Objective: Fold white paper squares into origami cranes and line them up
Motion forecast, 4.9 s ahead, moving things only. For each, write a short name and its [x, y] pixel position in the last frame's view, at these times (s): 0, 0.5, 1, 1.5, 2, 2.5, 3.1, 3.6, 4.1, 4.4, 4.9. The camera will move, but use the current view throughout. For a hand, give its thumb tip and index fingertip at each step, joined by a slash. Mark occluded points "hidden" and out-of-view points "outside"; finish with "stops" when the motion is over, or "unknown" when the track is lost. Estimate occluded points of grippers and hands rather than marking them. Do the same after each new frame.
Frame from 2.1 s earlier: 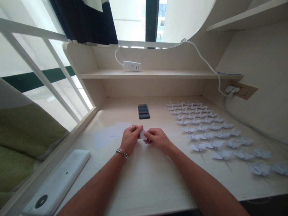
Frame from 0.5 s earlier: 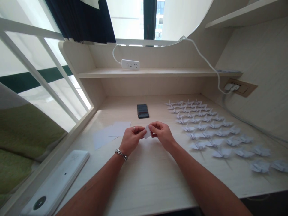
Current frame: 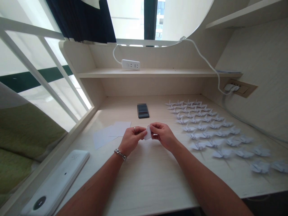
left hand: [149, 132]/[150, 132] [149, 131]/[149, 132] [149, 132]/[148, 129] [148, 131]/[147, 128] [148, 132]/[145, 129] [147, 132]/[145, 129] [151, 135]/[149, 130] [149, 132]/[148, 128] stops

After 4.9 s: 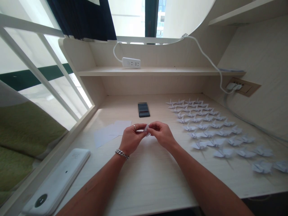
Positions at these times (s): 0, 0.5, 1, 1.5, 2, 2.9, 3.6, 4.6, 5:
left hand: [150, 131]/[148, 126] [148, 129]/[148, 126] [147, 128]/[148, 127] [146, 128]/[147, 127] [146, 128]/[147, 127] [144, 126]/[144, 125] [141, 125]/[142, 122] [143, 125]/[142, 123] [146, 126]/[145, 123]

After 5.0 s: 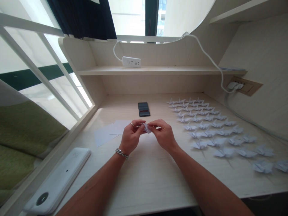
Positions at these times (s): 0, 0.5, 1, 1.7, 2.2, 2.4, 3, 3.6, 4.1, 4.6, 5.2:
left hand: [146, 126]/[145, 123] [148, 128]/[147, 127] [145, 126]/[143, 127] [144, 125]/[142, 125] [141, 123]/[138, 122] [140, 123]/[137, 121] [143, 125]/[139, 120] [145, 126]/[142, 131] [145, 125]/[144, 128] [146, 126]/[143, 125] [147, 128]/[145, 124]
right hand: [149, 126]/[147, 125] [147, 127]/[146, 129] [151, 124]/[150, 126] [153, 121]/[153, 123] [150, 122]/[151, 124] [149, 123]/[151, 125] [146, 128]/[146, 132] [145, 129]/[145, 133] [145, 130]/[147, 136] [145, 128]/[147, 132] [147, 127]/[148, 131]

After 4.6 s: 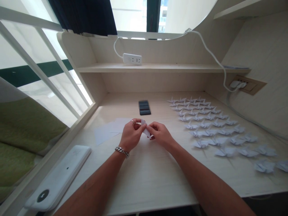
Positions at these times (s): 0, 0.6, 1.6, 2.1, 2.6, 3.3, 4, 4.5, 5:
partly folded white origami paper: [145, 128] [147, 127] [147, 128] [146, 133] [146, 132] [149, 133] stops
left hand: [147, 124]/[144, 124] [148, 127]/[145, 123] [147, 127]/[144, 123] [149, 127]/[148, 131] [148, 127]/[148, 125] [150, 128]/[151, 125] [149, 128]/[151, 127] stops
right hand: [146, 126]/[147, 131] [148, 126]/[148, 130] [144, 127]/[147, 132] [143, 132]/[148, 136] [146, 127]/[148, 128] [148, 126]/[149, 126] stops

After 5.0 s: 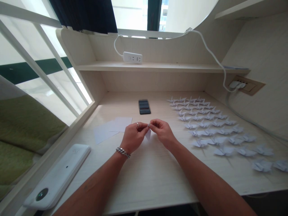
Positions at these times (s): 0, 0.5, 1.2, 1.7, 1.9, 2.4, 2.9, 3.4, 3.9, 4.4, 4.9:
partly folded white origami paper: [148, 133] [148, 135] [148, 138] [149, 136] [148, 135] [148, 136] [145, 129] [147, 127] [146, 128] [149, 125] [149, 126]
left hand: [150, 127]/[150, 127] [149, 127]/[150, 128] [150, 130]/[151, 133] [151, 131]/[150, 135] [151, 131]/[149, 135] [152, 133]/[150, 137] [148, 124]/[148, 128] [151, 127]/[149, 127] [148, 124]/[147, 127] [148, 123]/[148, 121] [147, 124]/[147, 121]
right hand: [148, 125]/[150, 127] [148, 125]/[149, 125] [149, 127]/[149, 129] [150, 124]/[153, 121] [148, 129]/[150, 121] [150, 126]/[152, 120] [144, 129]/[148, 132] [146, 125]/[148, 130] [146, 127]/[147, 129] [149, 126]/[150, 123] [151, 128]/[150, 124]

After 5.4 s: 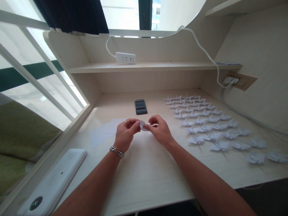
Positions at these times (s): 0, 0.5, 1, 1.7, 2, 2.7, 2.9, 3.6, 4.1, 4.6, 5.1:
partly folded white origami paper: [142, 125] [143, 124] [147, 123] [149, 125] [146, 128] [144, 127] [144, 128] stops
left hand: [142, 122]/[139, 122] [143, 124]/[139, 124] [145, 126]/[140, 123] [143, 130]/[141, 128] [146, 126]/[144, 132] [143, 125]/[142, 130] [145, 125]/[143, 130] [146, 127]/[143, 132] [144, 126]/[142, 127] [143, 124]/[141, 127] [143, 124]/[142, 127]
right hand: [144, 125]/[149, 122] [143, 126]/[140, 127] [147, 118]/[145, 123] [146, 122]/[147, 124] [142, 126]/[144, 129] [143, 126]/[146, 131] [142, 126]/[146, 132] [146, 123]/[146, 127] [144, 126]/[145, 127] [145, 129]/[145, 123] [143, 127]/[145, 128]

